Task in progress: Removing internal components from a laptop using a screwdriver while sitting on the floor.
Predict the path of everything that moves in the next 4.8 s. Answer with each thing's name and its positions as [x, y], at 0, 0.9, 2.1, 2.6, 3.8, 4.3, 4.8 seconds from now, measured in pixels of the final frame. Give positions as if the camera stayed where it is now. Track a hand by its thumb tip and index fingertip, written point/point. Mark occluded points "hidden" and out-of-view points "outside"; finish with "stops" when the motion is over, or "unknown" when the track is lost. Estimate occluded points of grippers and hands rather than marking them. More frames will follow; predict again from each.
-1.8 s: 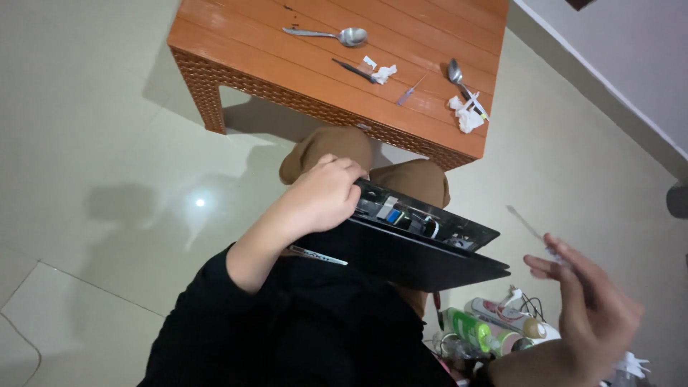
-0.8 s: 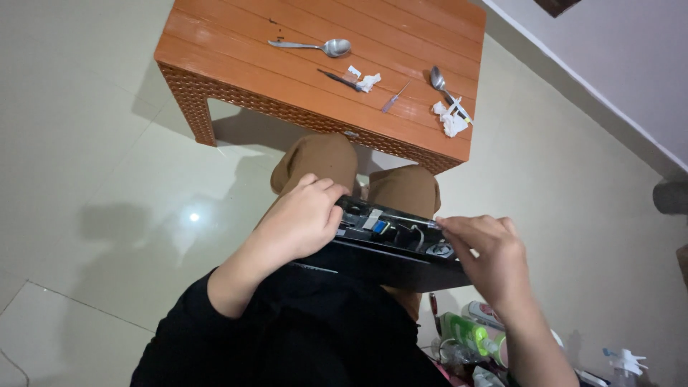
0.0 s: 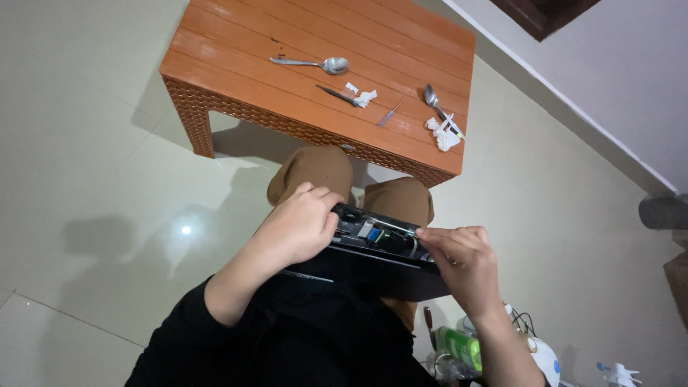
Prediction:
black opened laptop: [374, 253] [378, 254] [378, 255] [376, 253] [377, 253] [372, 240] [369, 239]
thin screwdriver with clear purple handle: [401, 229] [408, 229] [405, 242] [397, 236] [394, 258] [377, 240] [377, 236]
left hand: [331, 214]/[339, 202] [333, 212]/[342, 202] [330, 227]/[339, 205] [328, 226]/[336, 203] [325, 222]/[334, 199] [317, 231]/[316, 182] [317, 232]/[315, 182]
right hand: [422, 242]/[419, 237] [426, 245]/[426, 240] [426, 264]/[425, 248] [420, 255]/[418, 240] [414, 288]/[417, 279] [377, 255]/[376, 247] [379, 252]/[377, 250]

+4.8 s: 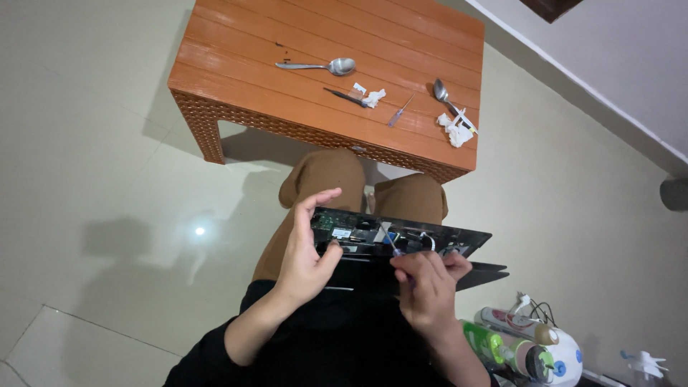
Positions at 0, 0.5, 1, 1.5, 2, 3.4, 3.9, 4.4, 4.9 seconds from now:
thin screwdriver with clear purple handle: [394, 247] [403, 250] [413, 247] [411, 246] [420, 248] [403, 240] [403, 240] [410, 239] [411, 241]
right hand: [397, 264]/[395, 262] [404, 265]/[401, 264] [418, 253]/[409, 252] [416, 248]/[404, 244] [439, 257]/[424, 253] [405, 244]/[405, 241] [408, 247]/[408, 244] [416, 248]/[416, 244] [414, 253]/[415, 249]

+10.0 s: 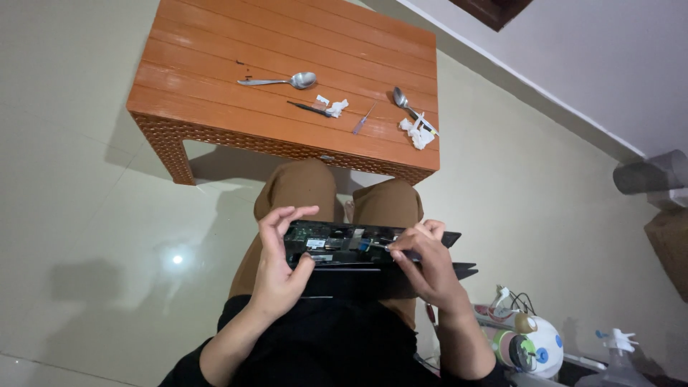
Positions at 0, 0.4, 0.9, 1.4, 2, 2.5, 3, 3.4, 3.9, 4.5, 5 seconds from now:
thin screwdriver with clear purple handle: [384, 247] [383, 249] [470, 228] [390, 139] [360, 121] [343, 110] [342, 107] [343, 98] [339, 103] [339, 105] [360, 122]
black tweezers: [310, 109] [310, 109] [310, 109] [310, 109] [310, 109] [310, 109] [310, 109] [320, 107] [324, 119] stops
left hand: [306, 257]/[294, 213] [305, 257]/[293, 212] [305, 259]/[295, 212] [300, 262]/[290, 210] [281, 273]/[271, 223] [277, 269]/[267, 217] stops
right hand: [390, 252]/[388, 249] [392, 253]/[389, 251] [483, 240]/[476, 235] [403, 141]/[397, 134] [373, 124]/[365, 119] [343, 110]/[337, 103] [340, 111]/[336, 103] [346, 105]/[342, 98] [340, 117]/[338, 109] [346, 112]/[340, 108] [373, 118]/[371, 119]

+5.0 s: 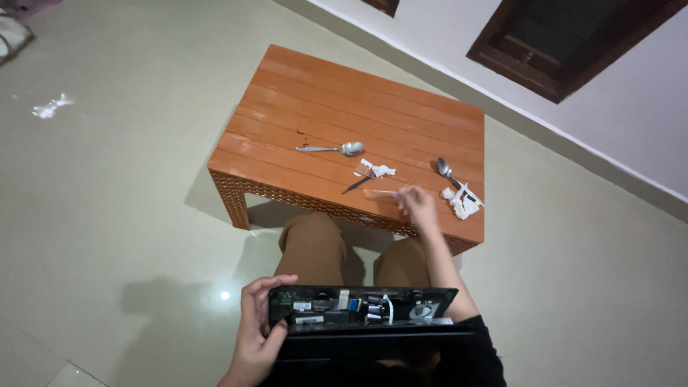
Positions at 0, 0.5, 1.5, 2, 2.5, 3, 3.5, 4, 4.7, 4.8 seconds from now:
black opened laptop: [365, 326] [370, 331] [372, 342] [373, 343] [375, 345] stops
thin screwdriver with clear purple handle: [388, 193] [400, 204] [395, 342] [393, 343] [382, 344] [381, 344] [381, 340] [384, 342] stops
left hand: [280, 330]/[276, 280] [284, 336]/[281, 285] [313, 339]/[311, 299] [314, 337]/[311, 298] [314, 339]/[314, 300] [317, 340]/[314, 300] [314, 342]/[315, 301] stops
right hand: [400, 191]/[398, 192] [406, 203]/[404, 202] [402, 355]/[400, 342] [405, 360]/[403, 350] [387, 361]/[387, 352] [388, 366]/[388, 355] [390, 366]/[389, 354] [393, 369]/[394, 359] stops

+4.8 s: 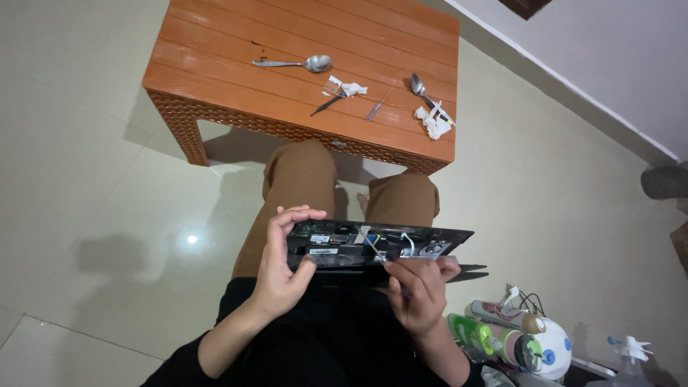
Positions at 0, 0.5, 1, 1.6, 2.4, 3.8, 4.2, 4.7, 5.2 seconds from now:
thin screwdriver with clear purple handle: [377, 254] [375, 257] [347, 250] [341, 260] [337, 261] [344, 248] [348, 253] [349, 252] [349, 258]
left hand: [309, 260]/[308, 219] [311, 259]/[309, 219] [309, 258]/[292, 209] [308, 261]/[294, 213] [311, 262]/[297, 214] [311, 265]/[300, 218] stops
right hand: [388, 274]/[388, 266] [380, 274]/[378, 263] [358, 265]/[353, 256] [350, 273]/[346, 268] [349, 279]/[343, 267] [359, 266]/[357, 259] stops

